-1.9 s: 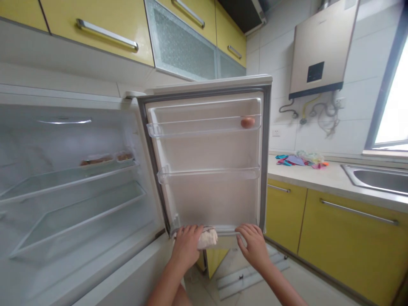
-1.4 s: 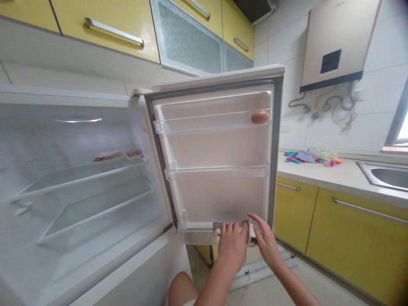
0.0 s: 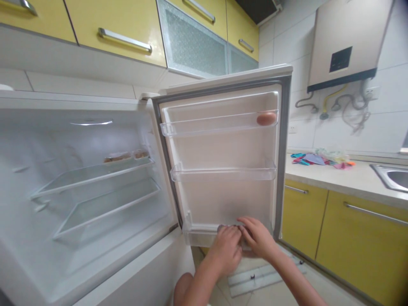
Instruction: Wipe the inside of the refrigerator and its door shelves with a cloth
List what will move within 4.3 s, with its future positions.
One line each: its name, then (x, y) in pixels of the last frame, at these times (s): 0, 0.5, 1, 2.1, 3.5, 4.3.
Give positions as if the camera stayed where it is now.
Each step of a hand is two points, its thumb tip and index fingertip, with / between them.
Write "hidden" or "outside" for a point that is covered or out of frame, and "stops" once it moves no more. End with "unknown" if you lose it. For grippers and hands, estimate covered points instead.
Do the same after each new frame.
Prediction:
purple and cream cloth: (237, 235) (218, 241) (204, 241) (244, 235) (239, 233) (232, 226)
left hand: (240, 250)/(244, 233) (184, 237)/(187, 231) (177, 243)/(183, 230) (190, 234)/(189, 235) (191, 235)/(190, 235) (194, 233)/(192, 233)
right hand: (242, 228)/(236, 222) (217, 243)/(215, 237) (186, 247)/(188, 235) (249, 237)/(244, 231) (237, 232)/(229, 232) (230, 226)/(221, 224)

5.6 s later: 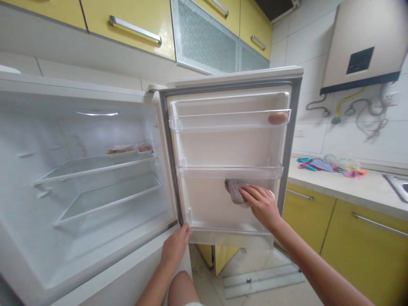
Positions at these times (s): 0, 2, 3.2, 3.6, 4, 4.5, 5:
purple and cream cloth: (242, 192) hidden hidden (198, 189) (214, 218) (235, 186) (240, 209)
left hand: (190, 233)/(189, 233) (186, 236)/(191, 231) (183, 239)/(188, 232) (183, 240)/(187, 232) (187, 236)/(187, 236) stops

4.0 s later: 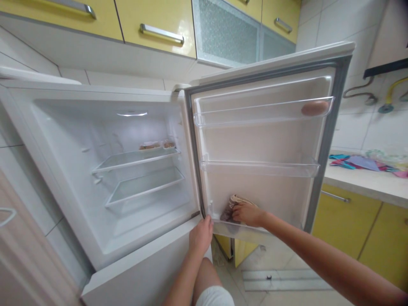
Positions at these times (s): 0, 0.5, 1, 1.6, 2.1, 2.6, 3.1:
purple and cream cloth: (236, 209) (257, 179) (261, 203) (220, 208) (223, 198) (204, 217) (179, 233)
left hand: (211, 223)/(210, 223) (211, 223)/(212, 222) (212, 223)/(214, 220) (212, 227)/(213, 216) (227, 216)/(217, 198) (210, 217)/(206, 214) (183, 231)/(178, 228)
right hand: (234, 217)/(233, 219) (264, 192)/(254, 180) (260, 208)/(265, 205) (220, 212)/(220, 209) (225, 200)/(220, 195) (208, 229)/(200, 220) (253, 214)/(248, 215)

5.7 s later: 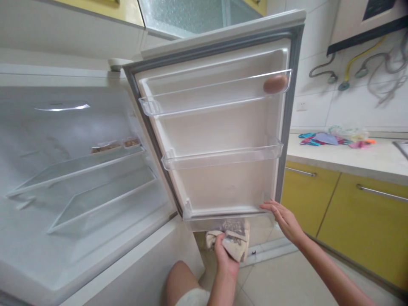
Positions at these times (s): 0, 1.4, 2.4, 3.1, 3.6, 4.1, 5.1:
purple and cream cloth: (230, 240) hidden (270, 237) (196, 237) (217, 221) (282, 197) (206, 156)
right hand: (271, 208)/(261, 208) (269, 211)/(261, 204) (271, 212)/(261, 206) (261, 214)/(257, 209) (223, 226)/(226, 202) (296, 202)/(271, 188) (192, 178)/(185, 163)

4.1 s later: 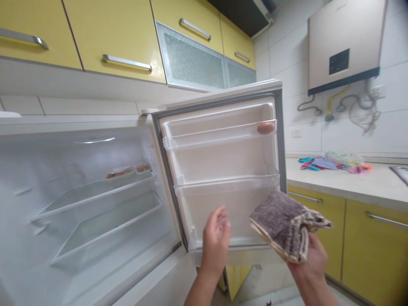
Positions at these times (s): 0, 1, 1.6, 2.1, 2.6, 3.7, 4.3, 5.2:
purple and cream cloth: (288, 224) (215, 183) (270, 178) (215, 190) hidden (275, 176) (200, 184) (247, 190)
left hand: (230, 224)/(224, 210) (181, 197)/(187, 184) (181, 195)/(189, 183) (186, 191)/(189, 184) (185, 196)/(187, 183) (183, 199)/(189, 184) (176, 197)/(182, 181) (190, 194)/(189, 186)
right hand: (302, 231)/(277, 215) (203, 204)/(197, 189) (273, 176)/(280, 169) (226, 185)/(221, 183) unknown

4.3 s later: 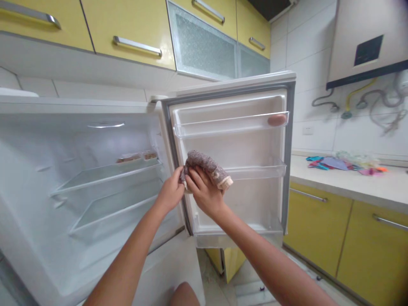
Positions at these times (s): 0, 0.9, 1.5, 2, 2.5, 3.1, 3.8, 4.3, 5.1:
purple and cream cloth: (205, 172) (251, 181) (189, 195) (184, 216) (135, 195) (206, 163) (259, 160) (216, 165) (219, 168)
left hand: (182, 183)/(188, 168) (196, 181)/(195, 173) (175, 177)/(180, 173) (171, 212)/(181, 208) (133, 192)/(132, 181) (212, 169)/(210, 173) (281, 171)/(273, 169) (221, 172)/(218, 176) (224, 172)/(219, 174)
right hand: (194, 188)/(186, 178) (251, 178)/(262, 176) (195, 184)/(189, 183) (194, 195)/(186, 203) (236, 179)/(233, 171) (262, 171)/(262, 164) (281, 169)/(291, 153) (273, 168)/(271, 159) (281, 169)/(280, 155)

